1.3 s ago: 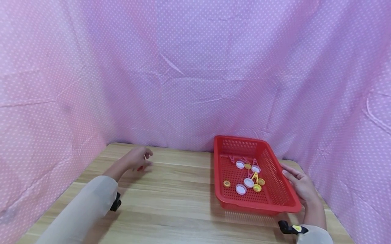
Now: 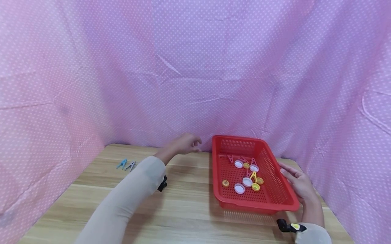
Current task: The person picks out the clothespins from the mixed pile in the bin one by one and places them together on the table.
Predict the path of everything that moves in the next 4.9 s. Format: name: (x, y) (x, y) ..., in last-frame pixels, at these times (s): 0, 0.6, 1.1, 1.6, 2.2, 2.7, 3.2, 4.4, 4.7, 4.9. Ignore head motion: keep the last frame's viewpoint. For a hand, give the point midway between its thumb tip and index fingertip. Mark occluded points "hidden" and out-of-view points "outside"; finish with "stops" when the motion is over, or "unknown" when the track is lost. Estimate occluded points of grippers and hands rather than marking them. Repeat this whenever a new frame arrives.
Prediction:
red clothespin: (249, 174) (249, 174) (249, 174) (249, 174) hidden hidden hidden (235, 175) stops
yellow clothespin: (253, 176) (253, 176) (253, 176) (253, 176) (253, 176) (253, 177) (252, 176) (239, 176) stops
left hand: (199, 149) (222, 154) (236, 163) (250, 172) (254, 178) (254, 183) (249, 184) (235, 176) (235, 178) (234, 180)

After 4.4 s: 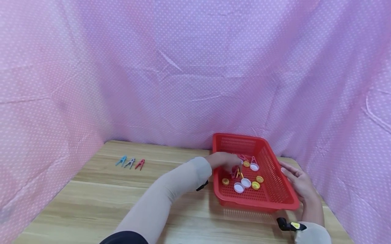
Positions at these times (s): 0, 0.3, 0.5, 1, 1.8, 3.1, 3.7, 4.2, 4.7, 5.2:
red clothespin: (235, 174) (235, 173) (234, 175) (236, 178) (237, 179) (237, 161) (215, 151) (192, 149) (171, 153) (159, 157)
left hand: (235, 175) (235, 176) (234, 178) (234, 179) (235, 181) (235, 165) (212, 154) (189, 152) (169, 157) (158, 162)

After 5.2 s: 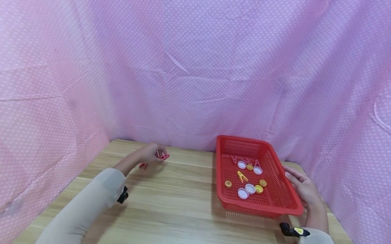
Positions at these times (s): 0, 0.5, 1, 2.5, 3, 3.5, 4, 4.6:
red clothespin: (163, 157) (158, 160) (155, 162) hidden (154, 164) stops
left hand: (162, 162) (157, 164) (155, 167) (211, 152) (235, 156) (248, 169) (251, 179) (246, 183)

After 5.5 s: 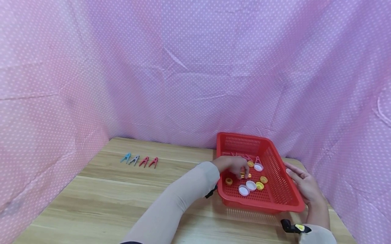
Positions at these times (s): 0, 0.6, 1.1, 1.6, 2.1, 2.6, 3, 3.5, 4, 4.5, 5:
yellow clothespin: (246, 176) (246, 173) (246, 167) (241, 160) (229, 155) (211, 154) (194, 154) (172, 157) (150, 161) (126, 162) (118, 169)
left hand: (243, 181) (245, 176) (244, 171) (238, 164) (226, 159) (207, 157) (189, 157) (167, 161) (145, 164) (122, 167) (114, 176)

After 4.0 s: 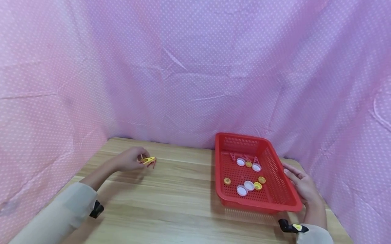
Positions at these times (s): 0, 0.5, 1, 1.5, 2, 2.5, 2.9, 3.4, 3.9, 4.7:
yellow clothespin: (149, 161) (125, 162) (117, 169) stops
left hand: (143, 164) (120, 167) (113, 176) (112, 176) (111, 176) (117, 163) (138, 148) (165, 141) (192, 133) (243, 131)

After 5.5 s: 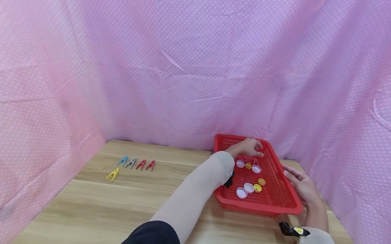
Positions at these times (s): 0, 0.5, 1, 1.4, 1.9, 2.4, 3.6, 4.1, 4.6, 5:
left hand: (263, 154) (260, 161) (257, 165) (257, 165) (257, 162) (256, 167) (236, 166) unknown

